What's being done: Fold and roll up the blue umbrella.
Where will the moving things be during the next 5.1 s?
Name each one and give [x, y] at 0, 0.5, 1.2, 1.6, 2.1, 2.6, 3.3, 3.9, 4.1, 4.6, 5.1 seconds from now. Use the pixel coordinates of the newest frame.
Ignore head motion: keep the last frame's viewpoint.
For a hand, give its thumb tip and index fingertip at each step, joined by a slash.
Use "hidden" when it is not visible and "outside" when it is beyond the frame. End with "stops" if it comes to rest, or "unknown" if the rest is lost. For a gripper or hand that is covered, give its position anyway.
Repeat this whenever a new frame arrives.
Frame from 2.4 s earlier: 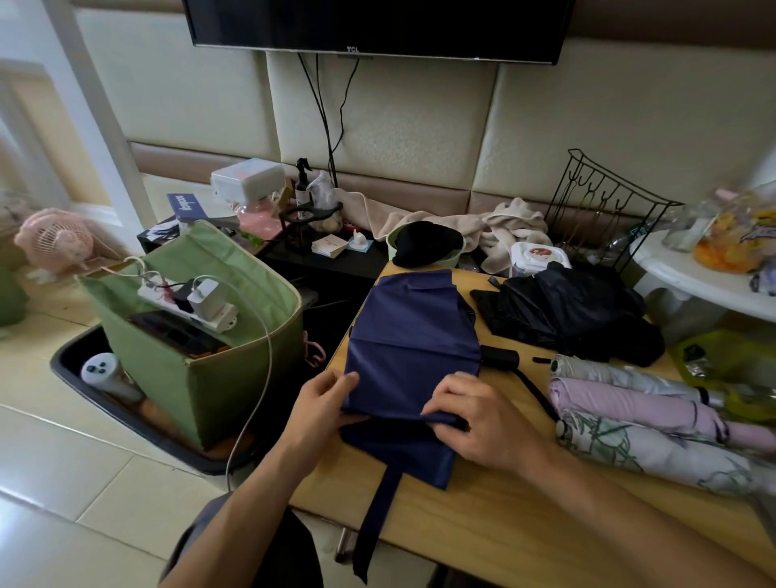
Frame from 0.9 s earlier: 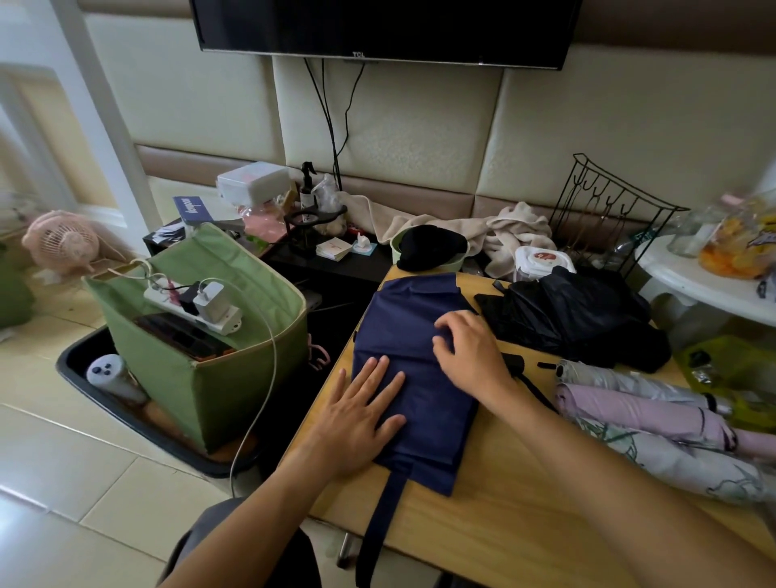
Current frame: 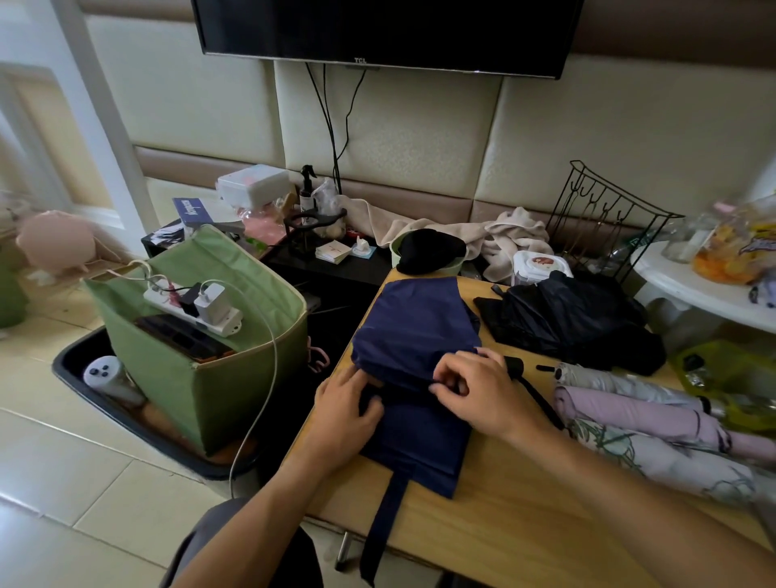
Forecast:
left hand: [380, 394]/[383, 378] [363, 376]/[347, 360] [354, 397]/[355, 399] [359, 399]/[365, 398] [340, 391]/[359, 391] [346, 397]/[355, 400] [377, 407]/[396, 379] [374, 426]/[390, 385] [391, 386]/[392, 373] [406, 402]/[406, 372] [408, 400]/[408, 365]
right hand: [433, 385]/[442, 384] [427, 445]/[432, 441] [430, 443]/[438, 439] [430, 447]/[438, 444] [443, 442]/[443, 438] [444, 445]/[441, 440] [433, 460]/[413, 451] [404, 418]/[410, 387] [403, 421]/[410, 387] [438, 340]/[438, 328] [449, 301]/[459, 318]

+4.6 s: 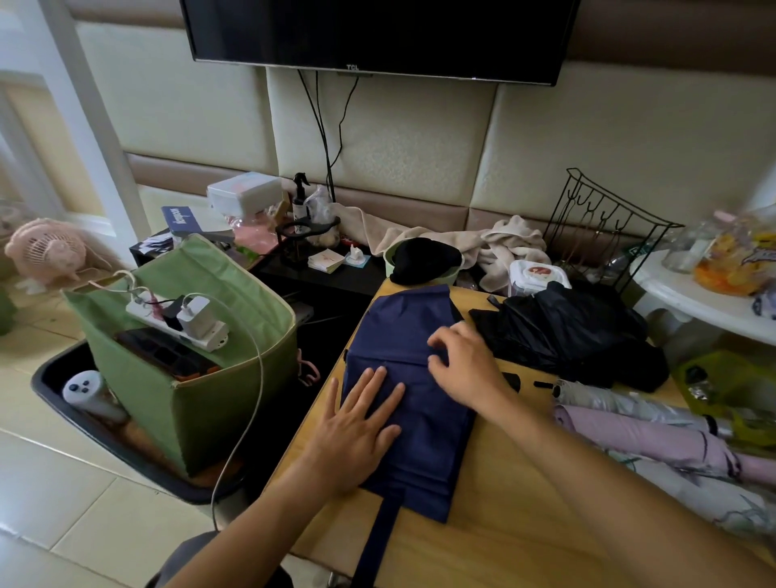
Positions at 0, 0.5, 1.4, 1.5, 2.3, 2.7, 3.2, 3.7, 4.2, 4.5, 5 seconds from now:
left hand: [397, 423]/[397, 390] [398, 421]/[399, 383] [379, 390]/[377, 357] [386, 391]/[388, 376] [369, 400]/[362, 389] [372, 392]/[364, 379] [365, 385]/[358, 389] [355, 375]/[363, 376] [351, 379]/[358, 377] [345, 376]/[344, 362] [351, 401]/[359, 387]
right hand: [431, 356]/[431, 343] [443, 315]/[453, 332] [437, 457]/[452, 465] [435, 463]/[443, 471] [435, 415]/[449, 435] [436, 432]/[446, 437] [457, 403]/[475, 423] [451, 400]/[460, 403] [444, 423]/[457, 413] [446, 424]/[460, 419] [441, 430]/[453, 412]

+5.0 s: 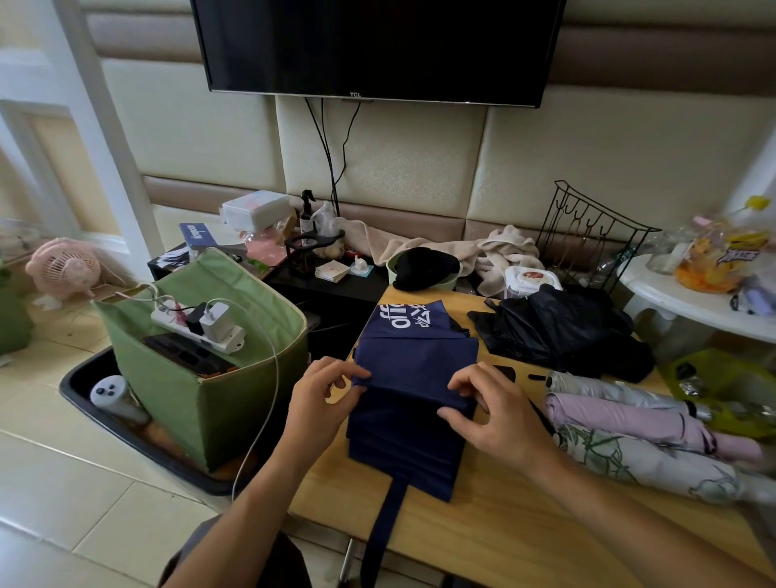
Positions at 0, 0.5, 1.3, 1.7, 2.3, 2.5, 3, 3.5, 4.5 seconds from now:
left hand: [362, 390]/[369, 375] [356, 384]/[356, 378] [359, 382]/[363, 375] [354, 380]/[365, 372] [352, 388]/[365, 378] [346, 369]/[360, 377] [357, 376]/[363, 384] [367, 398]/[355, 374] [405, 429]/[409, 388]
right hand: [443, 411]/[453, 394] [461, 407]/[462, 402] [367, 377]/[374, 371] [360, 374]/[369, 370] [358, 393]/[363, 392] [356, 411]/[359, 410] [370, 431]/[379, 419] [396, 436]/[395, 436] [430, 406]/[424, 409]

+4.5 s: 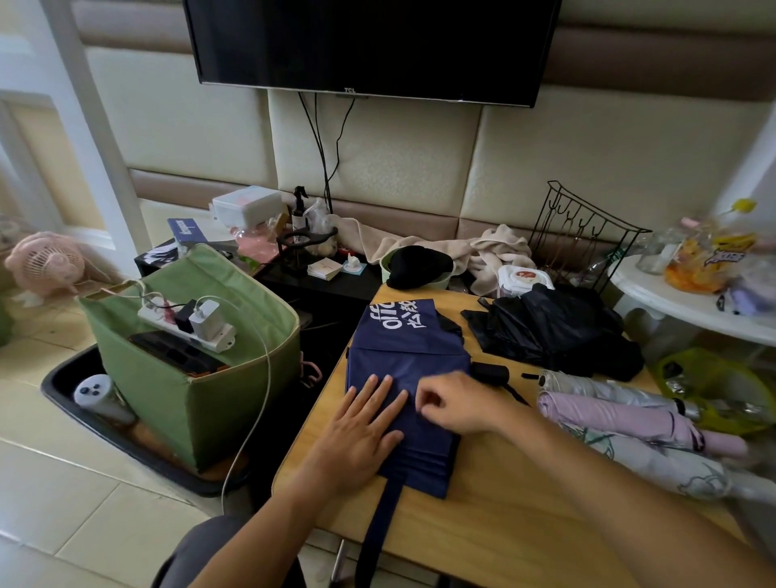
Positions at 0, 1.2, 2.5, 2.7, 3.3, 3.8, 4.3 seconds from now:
left hand: [400, 428]/[403, 387] [401, 428]/[405, 390] [362, 357]/[361, 341] [362, 355]/[382, 363] [368, 367]/[362, 358] [361, 358]/[366, 356] [356, 351]/[359, 352]
right hand: [424, 405]/[419, 409] [441, 329]/[440, 324] [444, 368]/[433, 359] [448, 358]/[432, 359] [451, 352]/[434, 354] [447, 357]/[437, 349] [456, 344]/[448, 337]

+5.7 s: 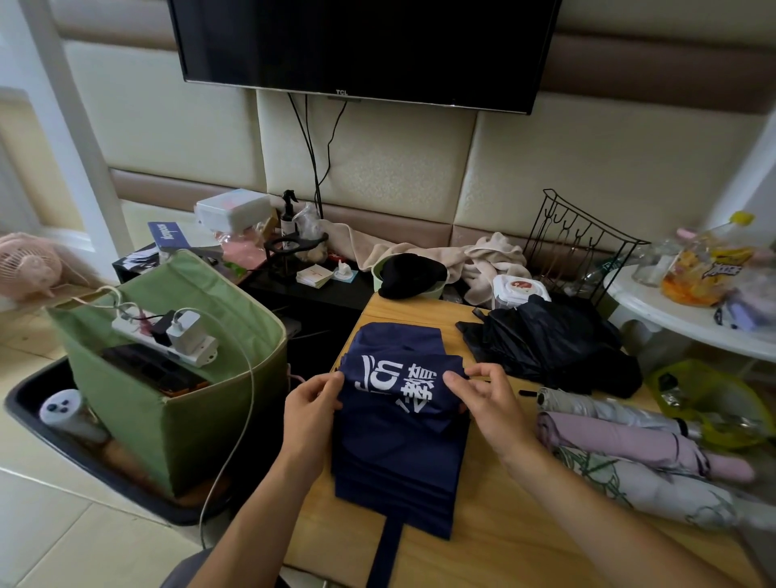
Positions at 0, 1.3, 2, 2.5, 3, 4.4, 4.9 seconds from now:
left hand: [341, 374]/[352, 378] [329, 397]/[335, 397] [348, 410]/[343, 413] [334, 406]/[329, 402] [344, 387]/[373, 397] [357, 372]/[362, 359] [364, 377]/[365, 390]
right hand: [444, 372]/[458, 372] [433, 427]/[453, 409] [434, 433]/[459, 418] [405, 426]/[412, 420] [405, 422]/[407, 420] [430, 412]/[440, 405] [431, 404]/[439, 396]

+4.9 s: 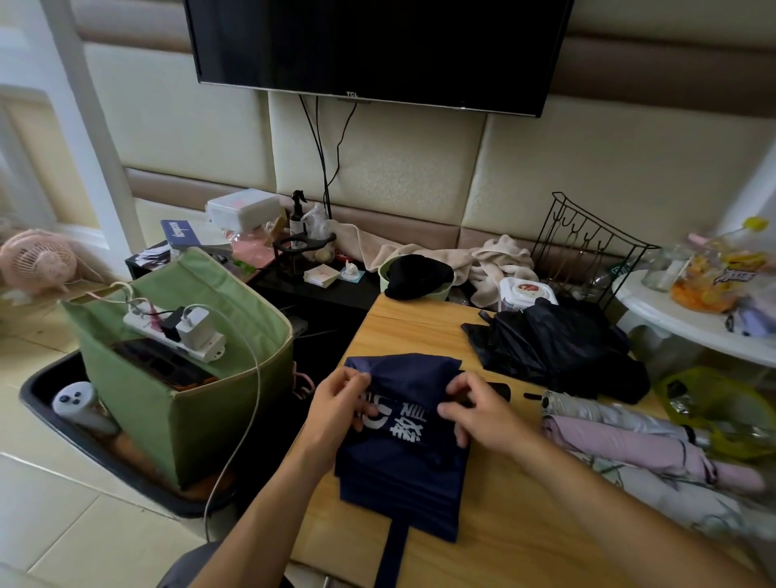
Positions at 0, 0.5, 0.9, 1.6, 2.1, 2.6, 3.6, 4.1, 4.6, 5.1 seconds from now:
navy blue folding umbrella: [403, 427] [402, 430] [402, 431] [402, 434] [401, 434] [404, 431] [399, 421] [401, 418] [404, 412] [391, 384]
left hand: [369, 375]/[369, 389] [361, 384]/[356, 396] [361, 395]/[361, 399] [357, 391]/[355, 402] [348, 411]/[330, 398] [381, 421]/[390, 415] [378, 405]/[387, 398] [376, 405]/[387, 397] [364, 402]/[352, 391] [385, 378]/[400, 363]
right hand: [435, 404]/[443, 396] [431, 414]/[429, 415] [430, 430]/[432, 430] [431, 433]/[434, 431] [428, 433]/[454, 443] [420, 443]/[453, 437] [425, 402]/[430, 383] [406, 402]/[410, 374] [411, 401]/[416, 391] [403, 377]/[417, 372]

